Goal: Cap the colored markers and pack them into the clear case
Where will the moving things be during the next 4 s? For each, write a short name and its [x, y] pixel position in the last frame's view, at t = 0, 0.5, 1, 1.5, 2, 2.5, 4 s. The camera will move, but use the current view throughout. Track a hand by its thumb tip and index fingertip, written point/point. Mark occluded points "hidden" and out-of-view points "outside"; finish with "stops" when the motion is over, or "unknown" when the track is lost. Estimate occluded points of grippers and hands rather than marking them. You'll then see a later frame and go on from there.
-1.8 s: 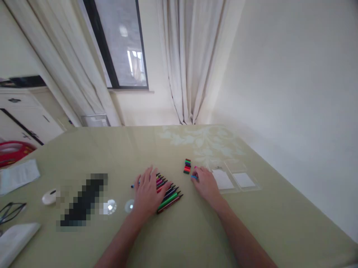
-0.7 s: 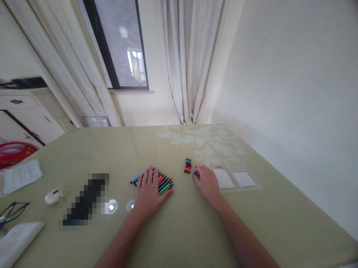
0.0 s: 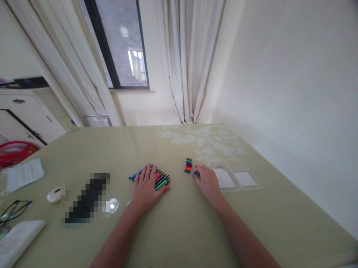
dark green marker: hidden hidden [153, 178] [154, 179] [163, 176] [171, 179] [179, 204]
dark green marker cap: [187, 172] [187, 172] [187, 172] [188, 173] [185, 171] [183, 177] [192, 198]
left hand: [167, 185]/[155, 166] [162, 177]/[153, 164] [148, 174]/[149, 176] [147, 176]/[148, 177] [162, 175]/[164, 174] [168, 180]/[171, 179] [151, 176]/[152, 177]
right hand: [196, 174]/[195, 174] [194, 174]/[191, 172] [190, 175]/[187, 171] [190, 175]/[187, 172] [185, 173]/[184, 170] [182, 177]/[180, 176] [189, 172]/[188, 172]

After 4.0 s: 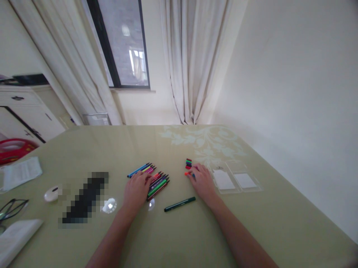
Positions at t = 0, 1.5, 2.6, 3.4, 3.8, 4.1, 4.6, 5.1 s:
orange marker: [153, 179] [168, 179] [172, 183] [177, 203] [173, 204] stops
red marker: [154, 181] [154, 181] [154, 181] [154, 181] [155, 180] [156, 180] [166, 180] [168, 180]
orange marker cap: [187, 174] [182, 175] [181, 181] [187, 197] stops
red marker cap: [189, 167] [189, 167] [189, 167] [188, 169] [188, 169] [187, 172] [182, 173] [180, 177]
left hand: [150, 176]/[151, 177] [167, 180]/[169, 179] [170, 183]/[173, 183] [177, 197]/[175, 198] [153, 178]/[153, 181] [152, 178]/[153, 179] [166, 180]/[166, 179] [168, 181]/[170, 179]
right hand: [188, 173]/[188, 173] [182, 175]/[182, 173] [180, 180]/[180, 181] [190, 173]/[186, 168] [190, 172]/[187, 170] [189, 173]/[188, 173] [184, 174]/[182, 174] [182, 177]/[180, 176]

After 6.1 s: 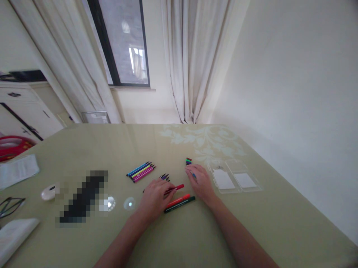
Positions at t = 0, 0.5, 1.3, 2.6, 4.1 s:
red marker: [171, 191] [170, 200] stops
black marker: [163, 176] [163, 176] [164, 177] [170, 182] [170, 195]
dark purple marker: [166, 177] [166, 177] hidden hidden [154, 178]
red marker cap: [181, 187] [183, 194] stops
black marker cap: [189, 166] [188, 168] [183, 172] [182, 178] [183, 190]
dark purple marker cap: [189, 163] [189, 163] [189, 163] [189, 163] [188, 171]
left hand: [175, 189]/[176, 191] [165, 182]/[167, 184] [163, 178]/[164, 178] [170, 182]/[172, 182] [154, 177]/[155, 175]
right hand: [187, 170]/[183, 169] [190, 172]/[187, 167] [183, 173]/[181, 172] [180, 179]/[179, 179] [188, 171]/[186, 172]

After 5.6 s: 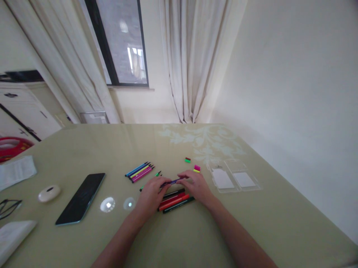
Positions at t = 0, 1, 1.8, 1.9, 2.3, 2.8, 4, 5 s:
dark purple marker: [169, 183] [166, 194] stops
bright green marker: [156, 176] [161, 175] [169, 181] [169, 180] [167, 189] stops
brown marker: hidden hidden hidden hidden hidden [156, 182] [168, 178] [166, 181]
dark purple marker cap: [181, 179] [179, 188] stops
bright green marker cap: [187, 161] [181, 172] [179, 178] [179, 178] [179, 185] stops
brown marker cap: [188, 159] [188, 159] [188, 159] [188, 159] [188, 159] [183, 168] [182, 176] [176, 176]
left hand: [169, 185]/[172, 184] [160, 176]/[161, 175] [166, 181]/[168, 181] [166, 181]/[168, 180] [168, 185]/[169, 185] [156, 181]/[155, 182] [166, 179]/[168, 179] [168, 180]/[169, 180]
right hand: [178, 178]/[177, 176] [183, 171]/[180, 172] [179, 177]/[177, 178] [179, 176]/[177, 177] [186, 168]/[186, 159] [187, 167]/[185, 169] [178, 177]/[179, 176] [187, 170]/[186, 167]

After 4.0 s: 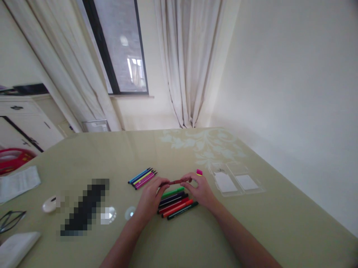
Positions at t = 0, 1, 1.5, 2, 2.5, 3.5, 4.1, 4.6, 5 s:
brown marker: [171, 183] [168, 186] [170, 191] [168, 193] stops
light blue marker: [139, 176] [139, 176] [139, 176] [140, 174] [146, 171] [173, 182] [173, 184] [167, 189] [166, 190]
brown marker cap: [184, 180] [178, 181] [178, 187] stops
light blue marker cap: hidden hidden [197, 179] [195, 179] [192, 176] [186, 180] [183, 182] [175, 186] [176, 186]
left hand: [168, 184]/[170, 184] [171, 185]/[172, 186] [172, 191]/[172, 193] [134, 177]/[134, 177] [142, 172]/[143, 172] [168, 184]/[171, 182] [169, 184]/[172, 183] [162, 188]/[163, 191] [139, 177]/[139, 178]
right hand: [181, 182]/[181, 181] [189, 174]/[188, 171] [196, 181]/[195, 181] [194, 179]/[193, 180] [190, 177]/[189, 178] [185, 180]/[184, 179] [184, 182]/[184, 182] [200, 178]/[201, 179] [200, 179]/[200, 180]

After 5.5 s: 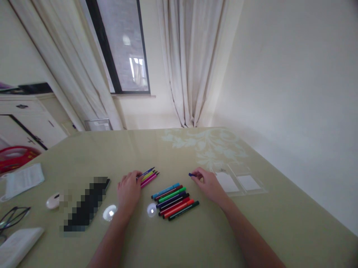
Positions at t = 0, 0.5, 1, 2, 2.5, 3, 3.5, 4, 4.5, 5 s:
dark blue marker: [145, 173] [168, 178] [173, 182] [170, 186] [166, 188] stops
yellow marker: [147, 176] [147, 176] [147, 176] [147, 176] [147, 176] [159, 172] [172, 179] [174, 183] [167, 179] [163, 186]
dark blue marker cap: [192, 174] [186, 175] [184, 179] [177, 183] stops
yellow marker cap: hidden hidden hidden [200, 175] [199, 177] [189, 176] [187, 176] [183, 182] [175, 176] [174, 180]
left hand: [141, 175]/[142, 175] [163, 179]/[165, 179] [168, 183]/[171, 183] [166, 186]/[168, 188] [141, 178]/[141, 180] [152, 174]/[156, 173] [166, 181]/[169, 181] [169, 183]/[173, 183] [161, 179]/[164, 180] [150, 177]/[152, 178]
right hand: [192, 177]/[191, 177] [188, 176]/[186, 175] [186, 179]/[184, 178] [200, 174]/[198, 174] [199, 177]/[197, 176] [188, 176]/[187, 175] [186, 176]/[186, 174] [184, 181]/[184, 180] [202, 163]/[199, 164] [201, 172]/[198, 173]

